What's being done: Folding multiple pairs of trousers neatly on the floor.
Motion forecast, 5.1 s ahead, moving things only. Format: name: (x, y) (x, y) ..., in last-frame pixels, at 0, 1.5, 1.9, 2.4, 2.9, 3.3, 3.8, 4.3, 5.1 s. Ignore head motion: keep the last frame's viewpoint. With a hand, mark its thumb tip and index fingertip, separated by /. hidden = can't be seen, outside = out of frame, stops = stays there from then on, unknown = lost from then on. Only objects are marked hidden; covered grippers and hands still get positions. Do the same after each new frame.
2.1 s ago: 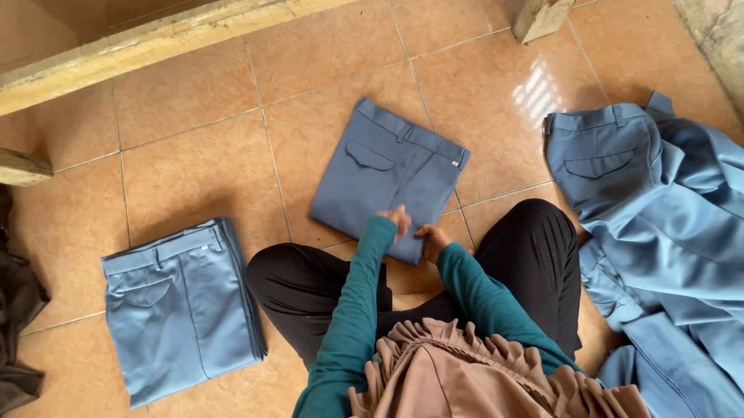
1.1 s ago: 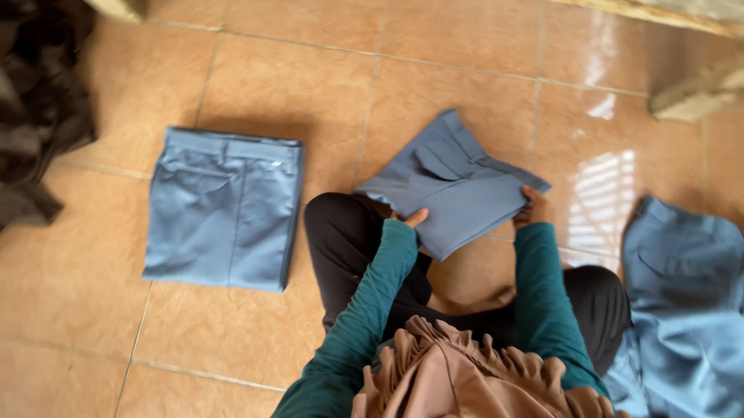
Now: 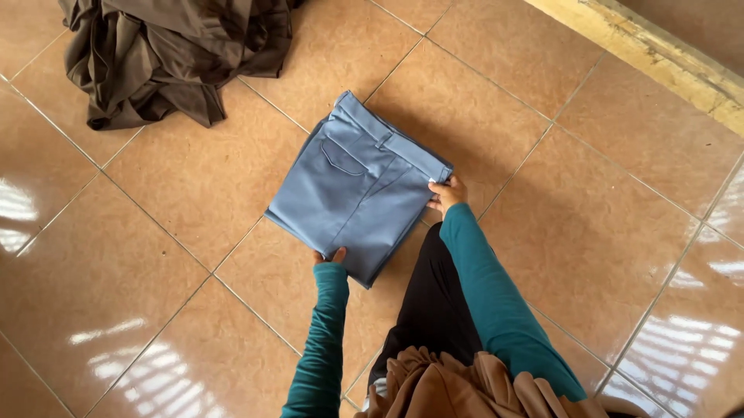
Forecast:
blue trousers: (358, 189) (524, 210) stops
left hand: (342, 241)/(318, 240) (440, 206)/(420, 179) (454, 207)/(436, 180) (517, 233)/(509, 205) (585, 286)/(583, 257) (643, 350)/(651, 320) outside (696, 404)/(691, 377) outside
right hand: (428, 182)/(441, 174) (443, 191)/(453, 167) (462, 196)/(474, 174) (529, 233)/(548, 220) (598, 293)/(619, 289) (678, 367)/(703, 369) outside outside outside

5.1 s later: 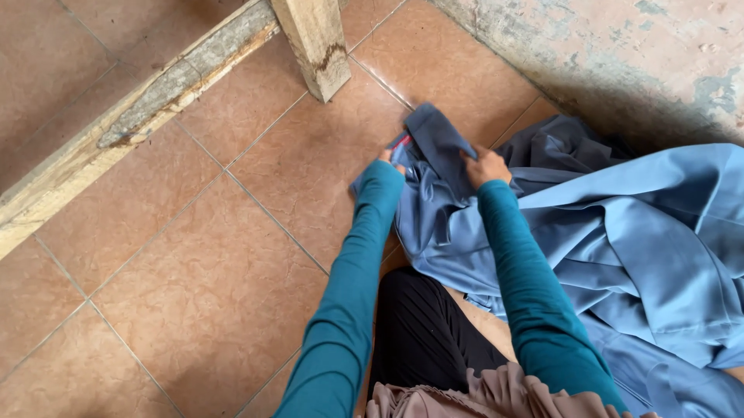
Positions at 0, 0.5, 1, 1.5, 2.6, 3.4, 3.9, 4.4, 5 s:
blue trousers: (465, 215) (433, 194) (427, 199) (396, 195) (363, 213) (354, 227) (360, 216) (347, 220) (343, 219)
left hand: (401, 166)/(391, 152) (316, 200)/(285, 189) (312, 205)/(300, 190) (255, 169)/(248, 155) (226, 260)/(239, 267) (265, 236)/(272, 261) (227, 230)/(247, 244) (218, 237)/(242, 247) (212, 249)/(229, 256)
right hand: (461, 155)/(466, 148) (384, 200)/(376, 184) (384, 189)/(381, 168) (359, 150)/(361, 142) (322, 245)/(312, 245) (307, 287)/(310, 276) (392, 204)/(395, 208) (351, 210)/(348, 208) (350, 203)/(356, 196)

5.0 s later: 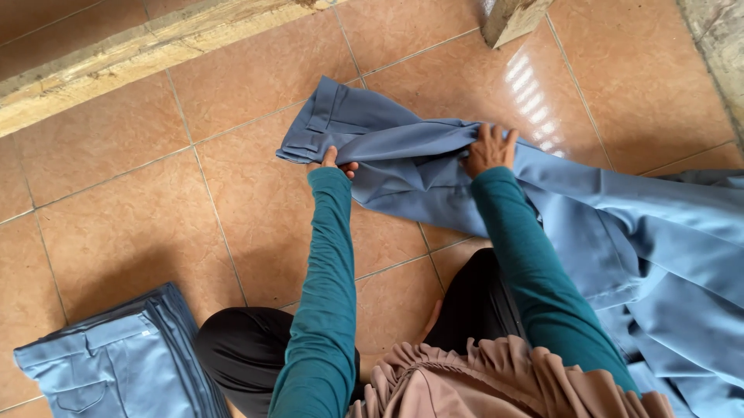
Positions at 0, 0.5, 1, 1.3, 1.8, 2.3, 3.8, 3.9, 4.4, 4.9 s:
blue trousers: (453, 168) (438, 120) (368, 182) (324, 196) (309, 201) (304, 206) (301, 218) (299, 216) (274, 186) (290, 218)
left hand: (328, 139)/(338, 154) (268, 86)/(265, 99) (219, 235)/(223, 244) (199, 259)/(207, 271) (290, 221)/(311, 232) (256, 221)/(297, 225) (205, 235)/(239, 242) (204, 233)/(239, 243) (144, 228)/(165, 203) (216, 270)/(231, 286)
right hand: (467, 155)/(477, 151) (534, 154)/(543, 155) (403, 235)/(384, 219) (335, 233)/(325, 227) (378, 237)/(367, 227) (480, 178)/(467, 160) (458, 202)/(448, 194) (456, 216)/(448, 206) (499, 159)/(492, 160) (479, 213)/(468, 200)

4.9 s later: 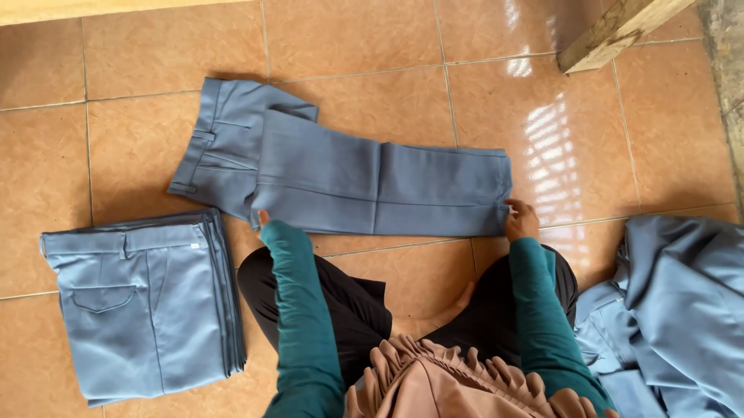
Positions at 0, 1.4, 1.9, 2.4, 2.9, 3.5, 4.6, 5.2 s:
blue trousers: (343, 176) (346, 178) (345, 178) (346, 174) (347, 177) (342, 183) (407, 182) (359, 173)
left hand: (264, 207)/(265, 230) (280, 159)/(268, 165) (289, 155)/(263, 145) (389, 164)/(387, 144) (420, 180)/(417, 157) (402, 214)/(388, 191) (494, 209)/(488, 200) (375, 197)/(370, 202)
right hand: (514, 214)/(507, 201) (505, 197)/(514, 199) (507, 191)/(526, 186) (467, 181)/(481, 162) (451, 184)/(459, 165) (494, 208)/(530, 196) (587, 178)/(594, 162) (462, 194)/(468, 184)

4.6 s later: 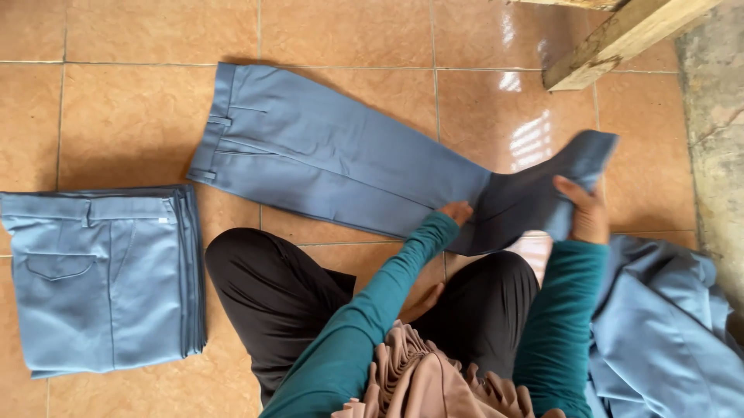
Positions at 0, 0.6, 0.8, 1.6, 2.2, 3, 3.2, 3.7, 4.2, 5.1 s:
blue trousers: (389, 174) (344, 162) (345, 160) (351, 156) (348, 168) (382, 193) (385, 197) (402, 192) (400, 189) (380, 189)
left hand: (471, 210)/(467, 202) (357, 188)/(353, 193) (348, 196)/(341, 191) (391, 192)/(382, 166) (382, 243)/(360, 204) (411, 261)/(396, 266) (403, 272)/(392, 266) (347, 211)/(339, 196) (358, 209)/(356, 184) (357, 212)/(346, 190)
right hand: (557, 181)/(564, 168) (441, 191)/(448, 183) (440, 189)/(446, 180) (459, 191)/(472, 176) (470, 227)/(477, 221) (382, 217)/(399, 192) (396, 252)/(404, 223) (422, 242)/(421, 211) (420, 238)/(421, 209) (354, 189)/(359, 163)

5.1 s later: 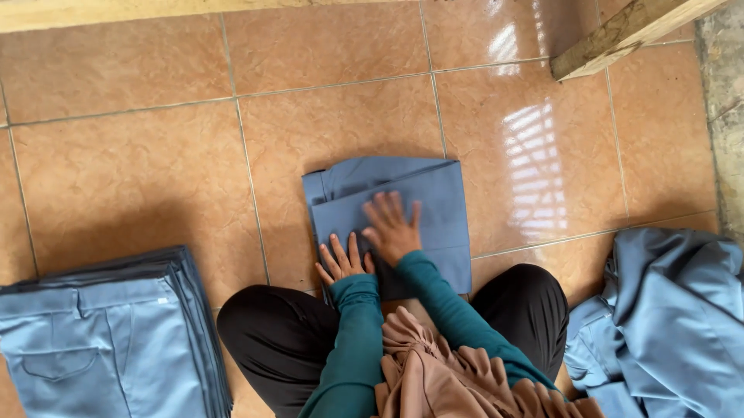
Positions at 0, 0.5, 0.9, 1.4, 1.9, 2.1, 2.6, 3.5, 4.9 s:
blue trousers: (389, 226) (386, 224) (388, 233) (399, 230) (398, 239) (374, 265) (390, 226) (375, 262) (131, 374)
left hand: (368, 254)/(353, 234) (369, 254)/(356, 233) (368, 257)/(354, 237) (359, 249)/(315, 238) (366, 267)/(346, 269) (390, 300)/(353, 292) (414, 289)/(421, 318) (330, 350)/(319, 315) outside
right hand: (361, 229)/(364, 203) (431, 191)/(444, 168) (436, 254)/(444, 232) (415, 304)/(428, 265) (424, 307)/(426, 265) (424, 304)/(418, 282) (427, 263)/(437, 250) (438, 180)/(447, 167) (182, 301)/(179, 262)

